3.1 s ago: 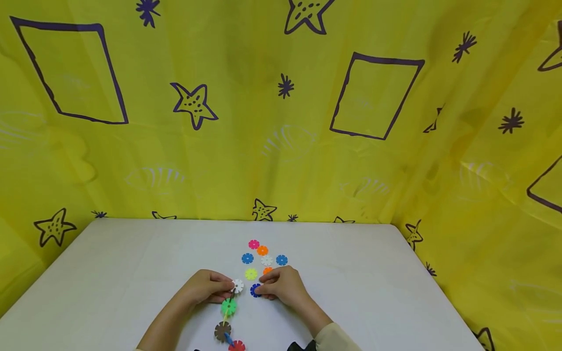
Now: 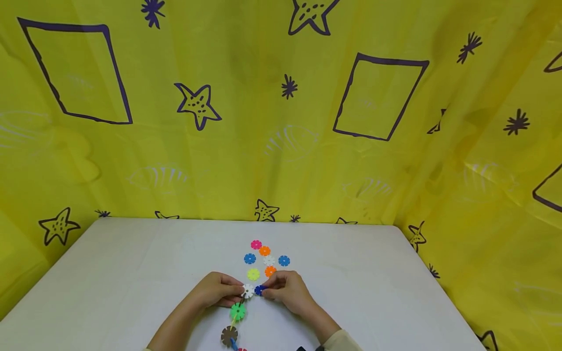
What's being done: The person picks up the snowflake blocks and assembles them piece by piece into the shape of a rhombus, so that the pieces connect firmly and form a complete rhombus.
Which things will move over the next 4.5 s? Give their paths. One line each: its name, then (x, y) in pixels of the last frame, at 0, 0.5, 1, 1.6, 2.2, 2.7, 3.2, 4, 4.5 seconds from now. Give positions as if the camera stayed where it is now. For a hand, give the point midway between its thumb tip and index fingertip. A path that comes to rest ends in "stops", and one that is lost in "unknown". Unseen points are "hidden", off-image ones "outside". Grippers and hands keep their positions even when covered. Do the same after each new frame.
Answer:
right hand: (266, 292) (265, 294) (262, 295) (262, 295) (262, 297) (262, 297) (271, 285) (295, 257) (289, 258)

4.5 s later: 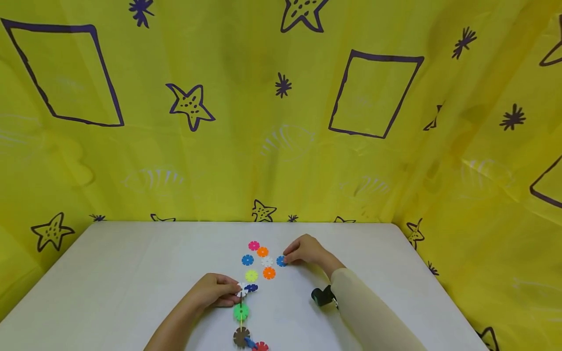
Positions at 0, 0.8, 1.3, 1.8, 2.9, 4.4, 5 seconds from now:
light blue snowflake block: (282, 261) (283, 261) (285, 264) (280, 279) (266, 289) (260, 294) (257, 293)
right hand: (287, 259) (287, 262) (290, 262) (284, 275) (270, 286) (264, 292) (265, 289)

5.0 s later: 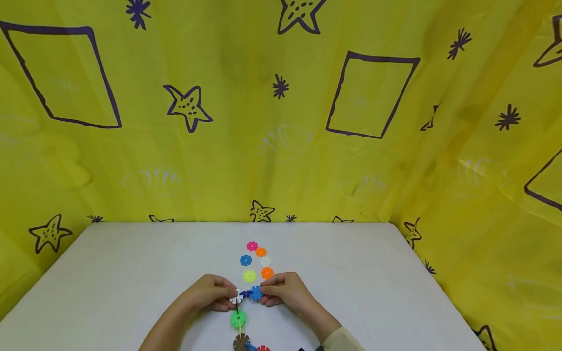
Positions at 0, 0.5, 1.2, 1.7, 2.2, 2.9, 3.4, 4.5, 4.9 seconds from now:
multicolored snowflake block chain: (238, 319) (236, 319) (236, 320) (236, 319) (237, 319) (236, 319) (239, 320) (242, 332) (243, 335)
dark blue snowflake block: (246, 293) (244, 294) (243, 294) (244, 293) (243, 294) (244, 293) (241, 293) (240, 304) (242, 306)
orange snowflake block: (267, 273) (267, 273) (266, 273) (267, 273) (268, 274) (270, 278) (272, 282) (265, 289) (265, 292)
right hand: (264, 289) (276, 274) (272, 273) (271, 275) (273, 275) (277, 279) (277, 282) (270, 288) (269, 291)

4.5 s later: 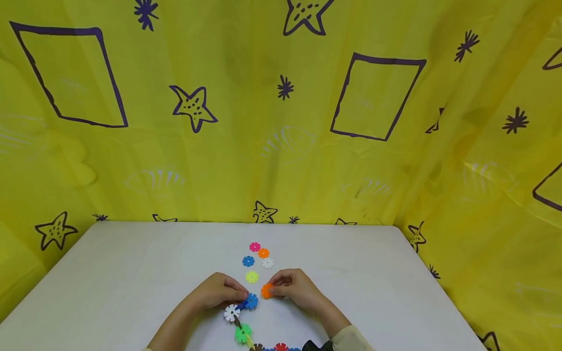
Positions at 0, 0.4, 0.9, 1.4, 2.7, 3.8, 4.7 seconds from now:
orange snowflake block: (267, 291) (267, 293) (265, 295) (263, 297) (260, 300) stops
right hand: (272, 289) (271, 292) (269, 295) (267, 297) (264, 302) (276, 257) (271, 264)

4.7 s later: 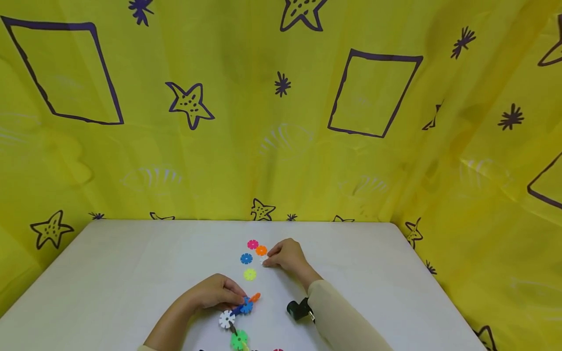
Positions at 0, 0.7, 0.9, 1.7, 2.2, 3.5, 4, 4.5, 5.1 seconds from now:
white snowflake block: (265, 260) (266, 263) (268, 266) (267, 284) (265, 289) stops
right hand: (269, 262) (273, 264) (274, 264) (271, 281) (270, 285) (269, 287) stops

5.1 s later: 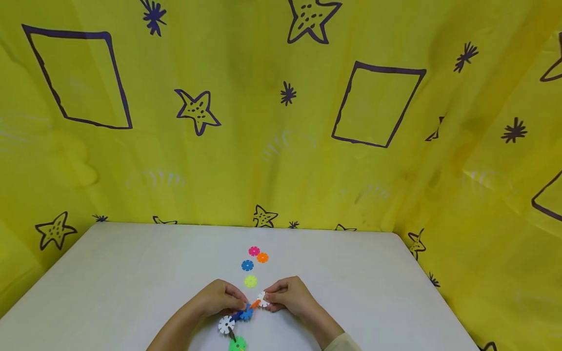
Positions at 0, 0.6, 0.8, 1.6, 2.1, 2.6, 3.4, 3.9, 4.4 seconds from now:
multicolored snowflake block chain: (237, 344) (239, 347) (240, 348) (240, 347) (240, 350) outside (208, 346) stops
dark blue snowflake block: (236, 316) (238, 318) (238, 318) (238, 318) (235, 324) (226, 332) (213, 336) stops
light blue snowflake block: (245, 313) (247, 313) (246, 313) (247, 313) (244, 318) (235, 324) (221, 327) stops
orange snowflake block: (256, 304) (255, 304) (256, 304) (256, 303) (253, 308) (245, 313) (229, 313) stops
white snowflake block: (263, 299) (263, 299) (264, 299) (264, 299) (260, 302) (252, 307) (236, 306) stops
left hand: (251, 308) (252, 309) (253, 309) (253, 309) (253, 305) (254, 304) (238, 305) stops
right hand: (267, 297) (268, 296) (268, 296) (268, 297) (265, 298) (258, 300) (257, 279) (255, 281) (256, 284)

